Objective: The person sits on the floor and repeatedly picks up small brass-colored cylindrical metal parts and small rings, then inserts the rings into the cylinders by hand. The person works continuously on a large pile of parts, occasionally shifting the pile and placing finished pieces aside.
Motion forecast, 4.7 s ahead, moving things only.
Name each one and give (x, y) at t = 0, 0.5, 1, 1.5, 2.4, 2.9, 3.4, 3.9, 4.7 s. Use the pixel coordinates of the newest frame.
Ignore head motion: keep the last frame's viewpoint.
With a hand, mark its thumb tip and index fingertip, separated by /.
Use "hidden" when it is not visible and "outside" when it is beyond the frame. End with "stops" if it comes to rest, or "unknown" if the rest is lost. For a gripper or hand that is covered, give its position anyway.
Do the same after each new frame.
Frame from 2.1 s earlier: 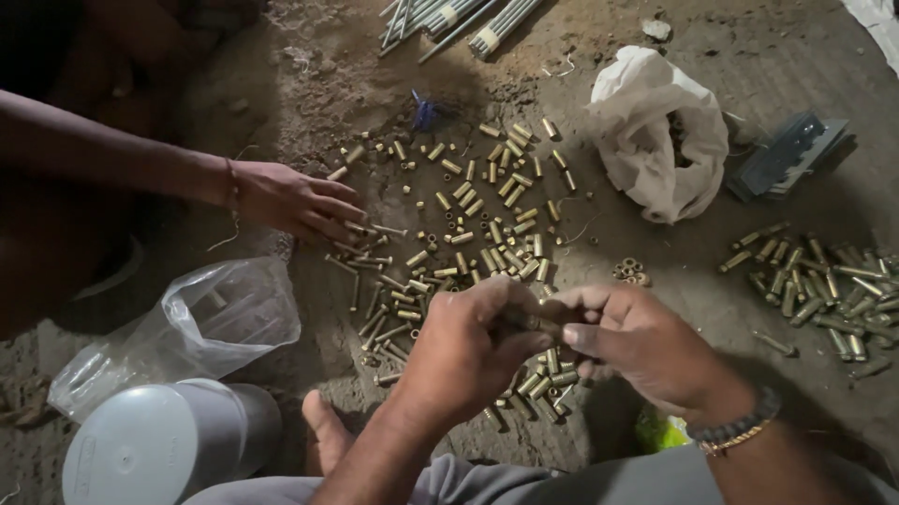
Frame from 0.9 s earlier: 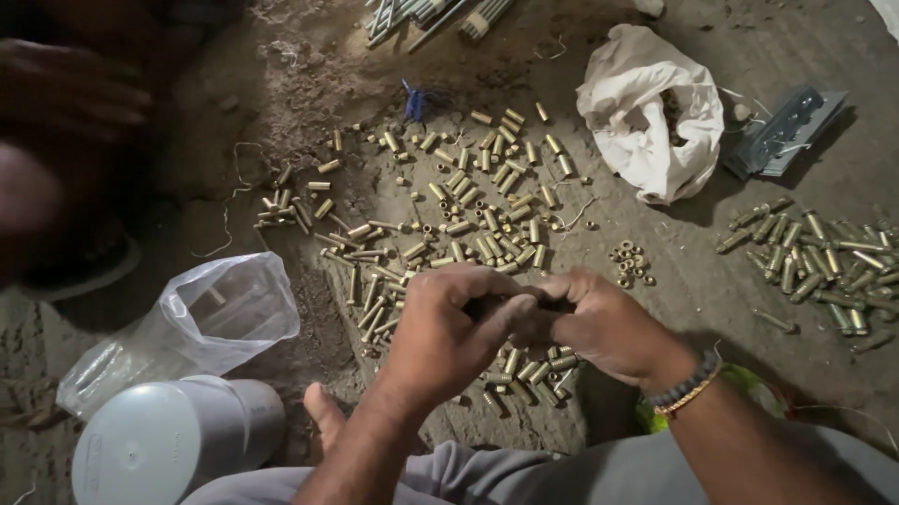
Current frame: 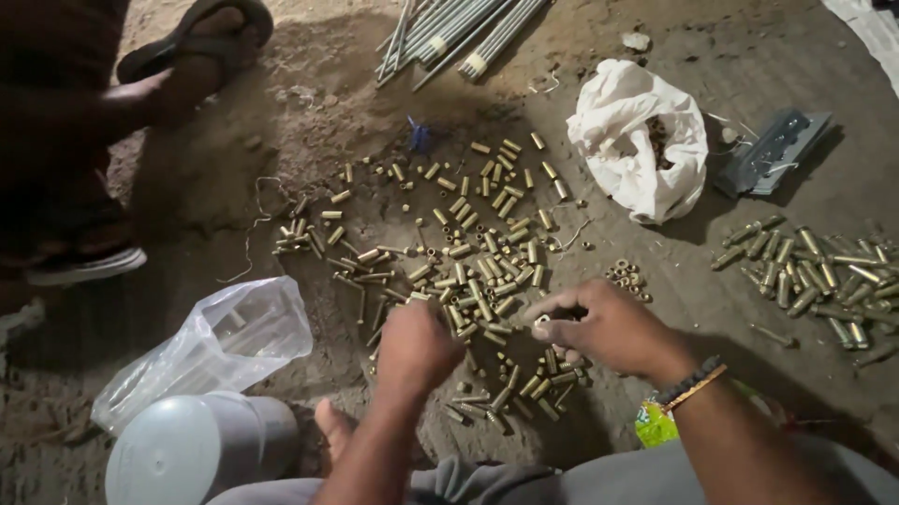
brass anchor sleeve: (542, 323) (537, 303) (530, 302) (551, 302) (544, 299) (542, 302) (533, 307) (518, 315) (514, 305)
metal bolt: hidden (517, 298) (508, 299) (529, 306) (520, 307) (519, 309) (518, 313) (501, 317) hidden
left hand: (468, 349)/(447, 338) (519, 305)/(512, 302) (512, 303)/(506, 304) (519, 322)/(521, 313) (520, 319)/(517, 313) (520, 321)/(513, 322) (520, 325)/(515, 322) (509, 323)/(501, 324) (498, 317)/(499, 322)
right hand: (541, 334)/(531, 323) (534, 323)/(526, 322) (547, 304)/(536, 294) (556, 313)/(536, 291) (550, 304)/(549, 287) (550, 303)/(546, 292) (545, 299)/(538, 306) (538, 309)/(536, 317) (535, 291)/(528, 259)

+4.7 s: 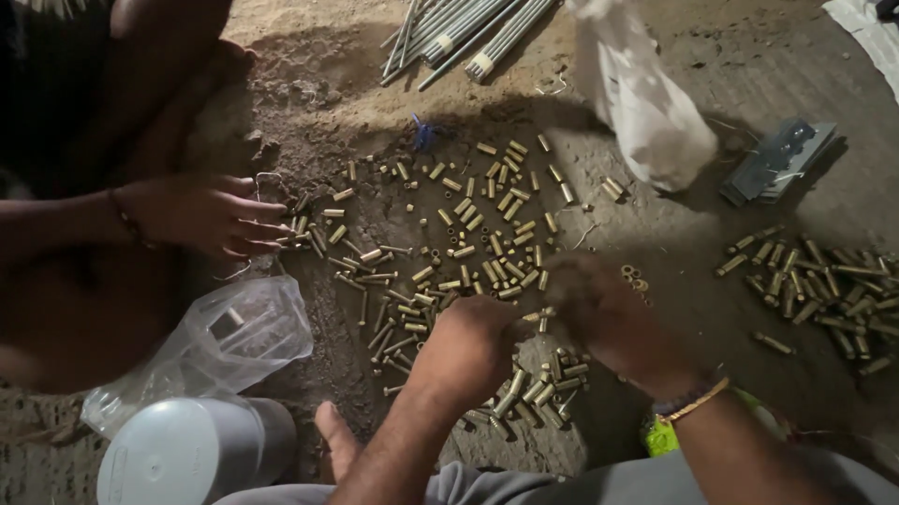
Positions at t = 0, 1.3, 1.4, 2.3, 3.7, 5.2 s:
brass anchor sleeve: (531, 317) (537, 325) (536, 325) (561, 340) hidden hidden
left hand: (514, 328)/(515, 334) (529, 333)/(519, 338) (531, 334)/(521, 338) (553, 353)/(550, 337) (843, 404)/(797, 366) outside
right hand: (554, 303)/(545, 269) (552, 305)/(546, 276) (547, 310)/(539, 269) (558, 311)/(557, 328) (879, 288)/(862, 284) outside

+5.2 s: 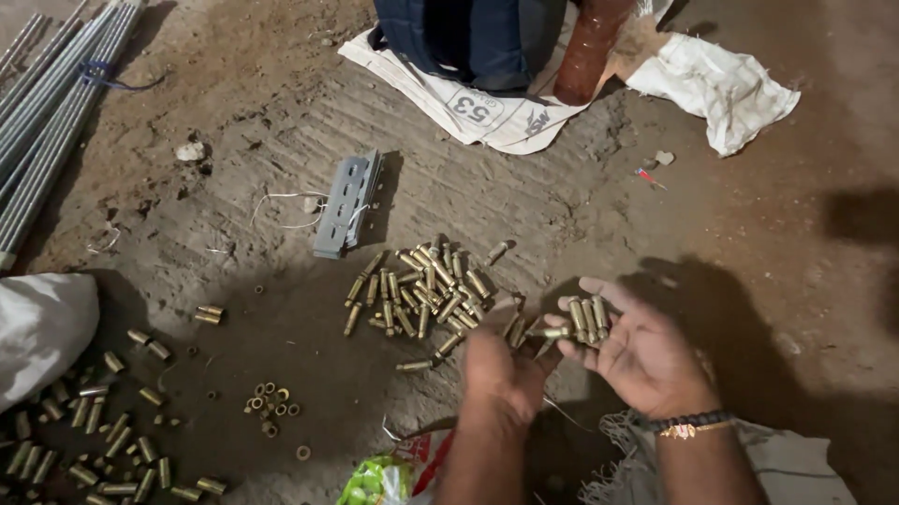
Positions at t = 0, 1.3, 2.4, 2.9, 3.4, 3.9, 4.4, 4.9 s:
handful of brass anchor bolts: (587, 318) (620, 261) stops
brass anchor bolt: hidden (520, 321) hidden (666, 278) stops
handful of brass anchor bolts: hidden hidden hidden (450, 280) (462, 299) (480, 313) (518, 318) (516, 320)
left hand: (509, 310)/(521, 304) (441, 319)/(445, 314) (443, 345)/(450, 333) (447, 345)/(451, 331) (446, 341)/(451, 325) (451, 331)/(447, 315) (472, 312)/(485, 309) (439, 305)/(471, 293)
right hand: (614, 293)/(587, 288) (499, 321)/(513, 310) (617, 264)/(641, 234) (448, 279)/(468, 266) (473, 300)/(487, 286) (512, 293)/(505, 290) (570, 282)/(527, 297) (586, 286)/(540, 295)

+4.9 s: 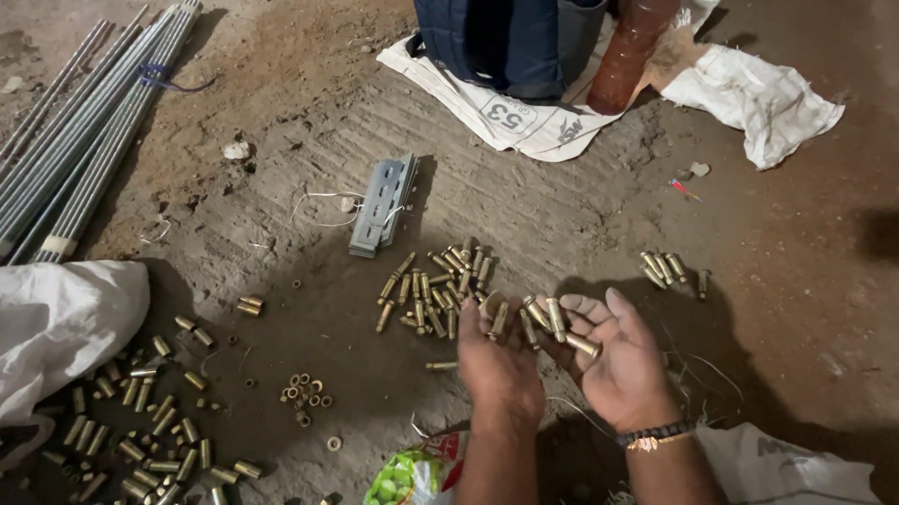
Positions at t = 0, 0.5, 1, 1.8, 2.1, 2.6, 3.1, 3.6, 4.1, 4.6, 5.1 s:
handful of brass anchor bolts: (545, 323) (549, 322) (605, 333) (641, 278) stops
handful of brass anchor bolts: hidden hidden (494, 332) (494, 332) (494, 332) (488, 331) (497, 338) (522, 334) (557, 346) (560, 334) (561, 362)
left hand: (465, 307)/(497, 296) (460, 301)/(501, 290) (581, 312)/(567, 291) (587, 342)/(564, 342) (499, 331)/(515, 348) (487, 326)/(509, 351) (479, 329)/(494, 355) (484, 330)/(489, 341) (506, 323)/(524, 316) (448, 320)/(523, 298) (663, 365)/(601, 298)
right hand: (613, 291)/(565, 300) (621, 293)/(566, 290) (618, 301)/(595, 299) (548, 321)/(560, 289) (523, 339)/(536, 321) (505, 343)/(512, 337) (505, 361)/(509, 341) (555, 315)/(549, 318) (614, 316)/(585, 303) (667, 295)/(606, 268) (646, 296)/(618, 286)

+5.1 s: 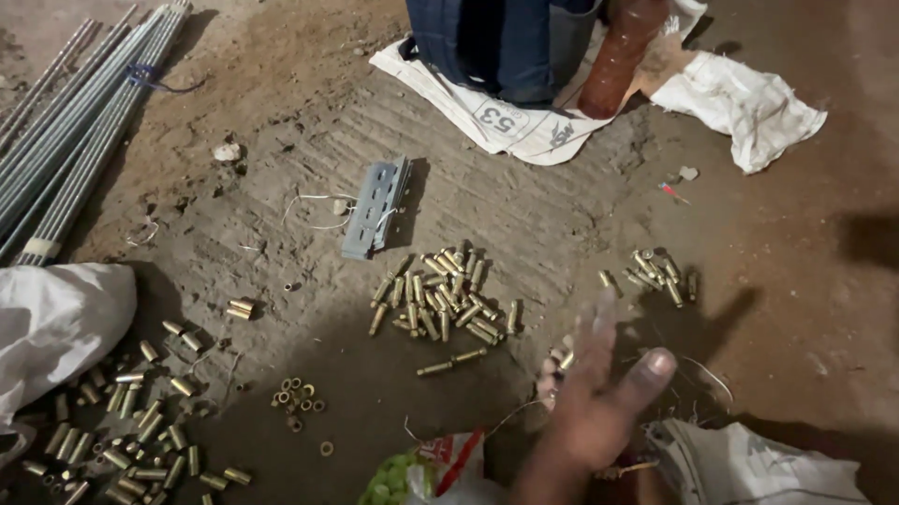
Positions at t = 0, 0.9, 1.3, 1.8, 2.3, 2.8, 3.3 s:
handful of brass anchor bolts: (565, 359) (656, 275) stops
handful of brass anchor bolts: (483, 323) (492, 311) (471, 317) (487, 326) (489, 328) (548, 330) (557, 325)
left hand: (665, 360)/(604, 297) (526, 318)/(492, 304) (484, 321)/(463, 308) (504, 318)/(478, 311) (500, 319)/(482, 321) (503, 314)/(528, 304) (507, 308)/(525, 295)
right hand: (644, 296)/(616, 287) (522, 341)/(517, 323) (471, 359)/(477, 328) (466, 353)/(477, 327) (565, 293)/(532, 295) (599, 298)/(558, 290) (619, 304)/(587, 283)

